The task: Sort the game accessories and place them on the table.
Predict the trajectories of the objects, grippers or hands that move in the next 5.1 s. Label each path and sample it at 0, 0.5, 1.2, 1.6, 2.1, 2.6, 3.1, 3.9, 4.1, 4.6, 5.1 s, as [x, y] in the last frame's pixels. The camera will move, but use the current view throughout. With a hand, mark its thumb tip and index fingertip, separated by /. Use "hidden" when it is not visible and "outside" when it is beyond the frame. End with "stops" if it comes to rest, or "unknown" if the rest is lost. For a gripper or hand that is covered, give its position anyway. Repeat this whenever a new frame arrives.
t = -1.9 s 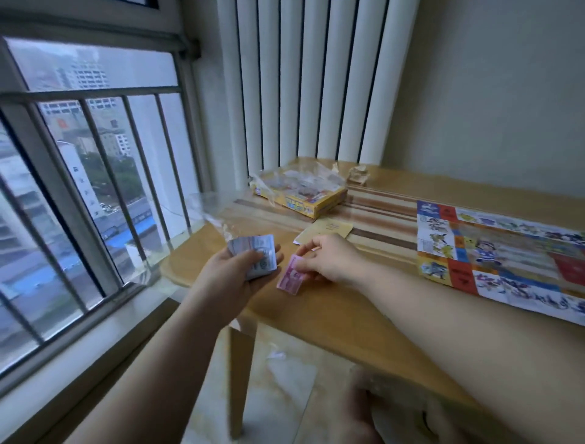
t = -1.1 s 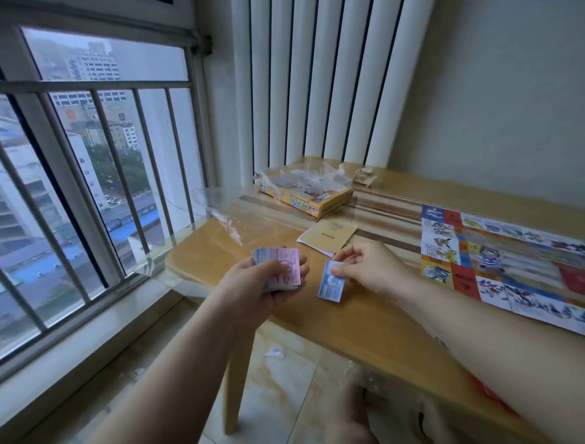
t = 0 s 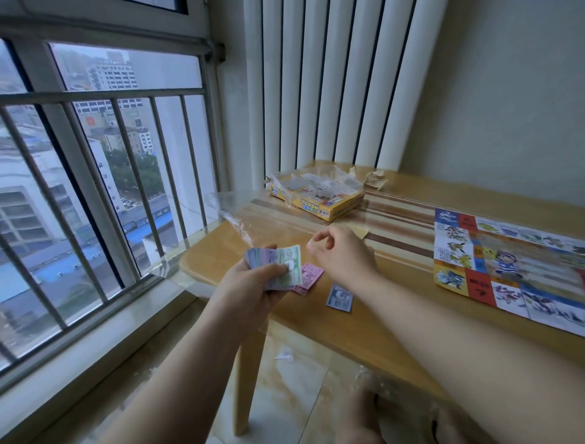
stack of mixed play money: [277, 266] [329, 279] [352, 273] [349, 281] [295, 270] [256, 267] [290, 276] [323, 281] [344, 288] [375, 293] [362, 285]
green play banknote: [288, 265] [385, 300] [382, 315] [382, 315] [382, 315] [382, 315] [382, 315] hidden hidden hidden hidden
purple play banknote: hidden [341, 279] [438, 317] [434, 339] [434, 339] [434, 339] [434, 339] [434, 339] [434, 339] [434, 339] hidden
pink play banknote: hidden hidden [356, 276] [355, 282] [322, 268] [302, 279] stops
blue play banknote: hidden hidden hidden hidden hidden [266, 269] [329, 269] [339, 300] stops
green play banknote: hidden hidden hidden hidden hidden hidden [300, 276] [380, 307] [384, 316] stops
purple play banknote: hidden hidden hidden hidden hidden hidden hidden [333, 284] [356, 291] [434, 324] [430, 339]
left hand: [287, 266]/[283, 244] [341, 276]/[352, 265] [376, 271]/[371, 247] [363, 280]/[371, 261] [316, 267]/[319, 254] [271, 265]/[266, 245] [304, 274]/[309, 258] [338, 283]/[343, 268] [360, 293]/[363, 276] [394, 296]/[400, 280] [389, 289]/[391, 273]
right hand: [305, 240]/[312, 240] [376, 288]/[388, 283] [423, 301]/[427, 293] [408, 263]/[412, 266] [319, 260]/[331, 260] [299, 269]/[307, 255] [324, 262]/[332, 257] [375, 303]/[379, 288] [376, 271]/[384, 270] [427, 313]/[423, 299] [381, 284]/[395, 287]

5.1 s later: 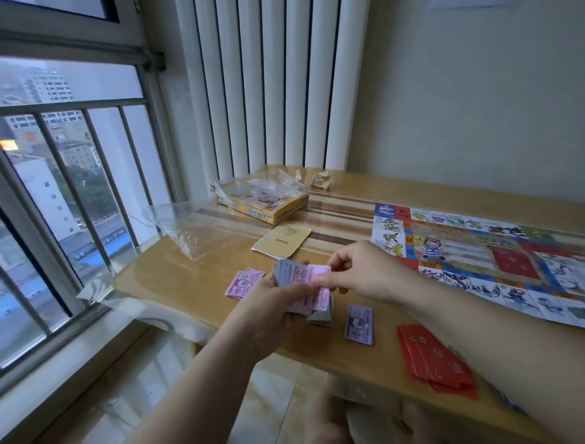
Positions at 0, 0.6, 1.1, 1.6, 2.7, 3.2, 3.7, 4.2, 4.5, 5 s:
stack of mixed play money: [292, 284] [191, 278] [178, 284] [225, 279] [249, 280] [252, 280] [204, 275] [220, 281] [253, 285] [272, 282]
bunch of pink play banknotes: [318, 287] [231, 271] [241, 275] hidden hidden hidden [244, 280] stops
bunch of blue play banknotes: hidden hidden hidden [241, 274] [280, 278] [284, 273] [284, 277] [279, 294] stops
left hand: [317, 285]/[320, 269] [221, 281]/[217, 261] [191, 283]/[208, 271] [243, 277]/[249, 266] [259, 280]/[270, 272] [270, 279]/[276, 273] [228, 264]/[226, 254] [231, 266]/[242, 265] [265, 287]/[275, 271] [289, 283]/[296, 270]
right hand: [309, 281]/[322, 282] [220, 263]/[222, 257] [234, 269]/[237, 259] [234, 273]/[250, 271] [273, 277]/[271, 272] [276, 272]/[278, 267] [281, 269]/[283, 262] [272, 289]/[283, 272] [267, 250]/[279, 257] [296, 280]/[299, 275]

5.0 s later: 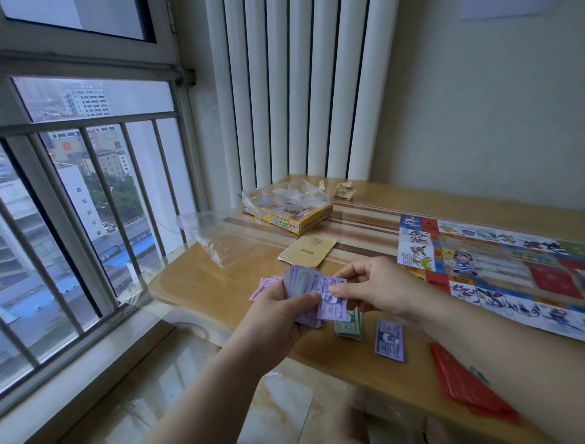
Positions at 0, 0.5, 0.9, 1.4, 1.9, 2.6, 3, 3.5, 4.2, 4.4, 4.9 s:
stack of mixed play money: [303, 293] [326, 292] [335, 292] [343, 295] [342, 290] [344, 295] [344, 295] [330, 301] [362, 297] [360, 301] [348, 291]
bunch of purple play banknotes: [332, 298] [366, 294] [378, 294] [381, 293] [383, 299] [385, 296] [387, 292] [402, 310] [393, 348] stops
bunch of green play banknotes: hidden hidden hidden hidden hidden hidden hidden hidden hidden [376, 309] [392, 301]
left hand: [319, 295]/[326, 282] [347, 297]/[353, 286] [361, 297]/[360, 287] [371, 291]/[382, 290] [365, 285]/[369, 283] [372, 293]/[373, 288] [373, 291]/[375, 287] [339, 271]/[347, 276] [378, 305]/[383, 273] [378, 302]/[394, 293] [373, 298]/[374, 285]
right hand: [326, 292]/[328, 287] [359, 286]/[361, 277] [371, 291]/[366, 278] [379, 294]/[367, 277] [378, 295]/[373, 281] [372, 285]/[373, 281] [379, 283]/[375, 273] [394, 300]/[386, 276] [357, 316]/[355, 269] [361, 312]/[362, 273] [368, 308]/[374, 289]

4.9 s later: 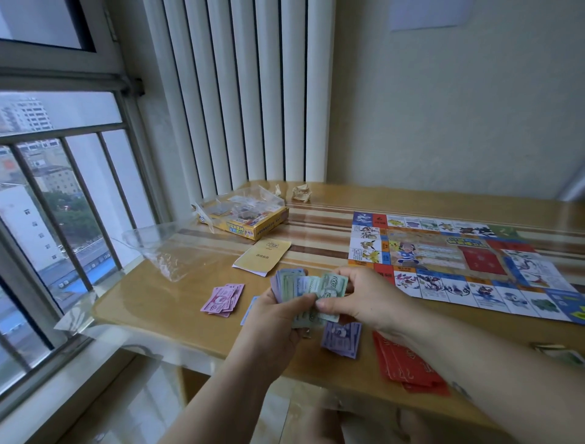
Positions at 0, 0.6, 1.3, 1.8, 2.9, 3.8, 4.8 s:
stack of mixed play money: [292, 291] [276, 289] [236, 294] [244, 293] [197, 302] [233, 291] [260, 294]
bunch of green play banknotes: [330, 296] [309, 286] [297, 317] stops
blue play banknote: hidden hidden hidden [251, 294] [259, 313] [266, 310] hidden
left hand: [315, 294]/[317, 282] [294, 284]/[300, 275] [245, 287]/[246, 277] [254, 286]/[252, 273] [211, 297]/[215, 278] [248, 289]/[251, 272] [278, 299]/[287, 288]
right hand: [312, 305]/[316, 286] [298, 269]/[295, 261] [289, 301]/[293, 295] [287, 290]/[296, 293] [262, 300]/[260, 287] [312, 310]/[285, 310] [279, 291]/[285, 286]

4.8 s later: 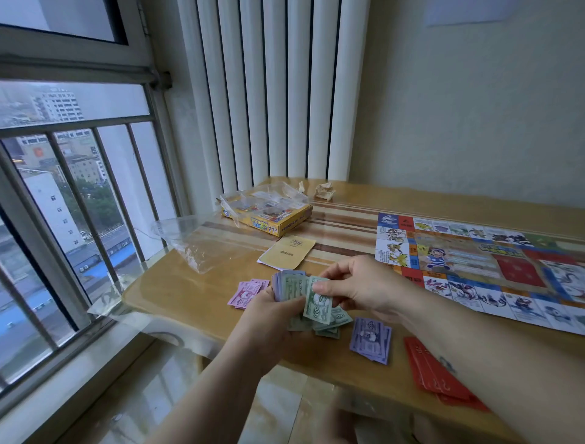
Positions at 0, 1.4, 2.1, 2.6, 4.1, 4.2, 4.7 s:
stack of mixed play money: [290, 292] [298, 288] [300, 284] [294, 281] [286, 289] [292, 293] [288, 295]
bunch of green play banknotes: [318, 299] [333, 289] [338, 282] [339, 280] [333, 318] stops
blue play banknote: hidden hidden hidden hidden [290, 289] [298, 293] [319, 291]
left hand: [308, 298]/[316, 287] [315, 291]/[324, 285] [318, 282]/[326, 279] [318, 280]/[318, 277] [293, 288]/[305, 275] [302, 297]/[315, 280] [302, 295]/[311, 291]
right hand: [309, 290]/[315, 286] [322, 285]/[321, 270] [325, 275]/[325, 263] [332, 273]/[326, 256] [327, 290]/[330, 279] [323, 266]/[326, 267] [306, 283]/[319, 291]

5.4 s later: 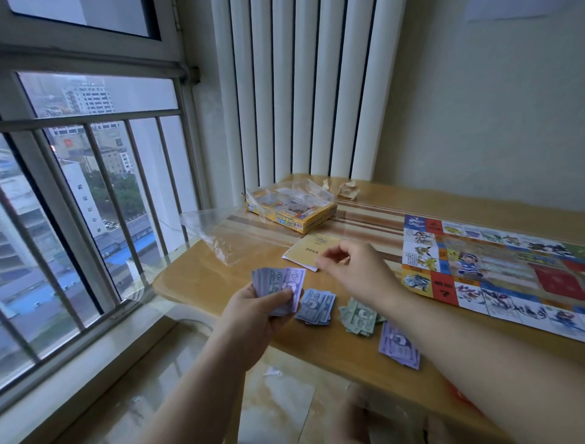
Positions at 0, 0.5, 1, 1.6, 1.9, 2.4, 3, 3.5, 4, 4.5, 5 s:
stack of mixed play money: [278, 287] [316, 291] [351, 302] [265, 281] [264, 289] [272, 289] [319, 292] [340, 299] [339, 301] [344, 308] [314, 300]
purple play banknote: [291, 288] [390, 310] [402, 346] [402, 346] [402, 346] [402, 346] [402, 346] [402, 346] hidden hidden hidden
blue play banknote: hidden [328, 293] [370, 306] [319, 294] [315, 308] [315, 308] hidden hidden hidden hidden hidden
bunch of purple play banknotes: hidden hidden hidden hidden hidden [302, 288] [356, 293] [425, 331] [409, 344] stops
left hand: [293, 292]/[295, 282] [330, 290]/[341, 281] [368, 305]/[372, 297] [276, 280]/[286, 268] [278, 289]/[283, 275] [287, 287]/[296, 281] [340, 291]/[345, 284] [349, 296]/[364, 287] [348, 301]/[359, 284] [356, 307]/[362, 285] [335, 295]/[337, 290]
right hand: [309, 259]/[317, 260] [380, 297]/[380, 286] [381, 281]/[388, 283] [319, 281]/[324, 274] [308, 283]/[316, 275] [293, 281]/[300, 276] [346, 282]/[346, 277] [416, 315]/[412, 308] [400, 330]/[398, 314] [376, 294]/[385, 287] [323, 286]/[330, 287]

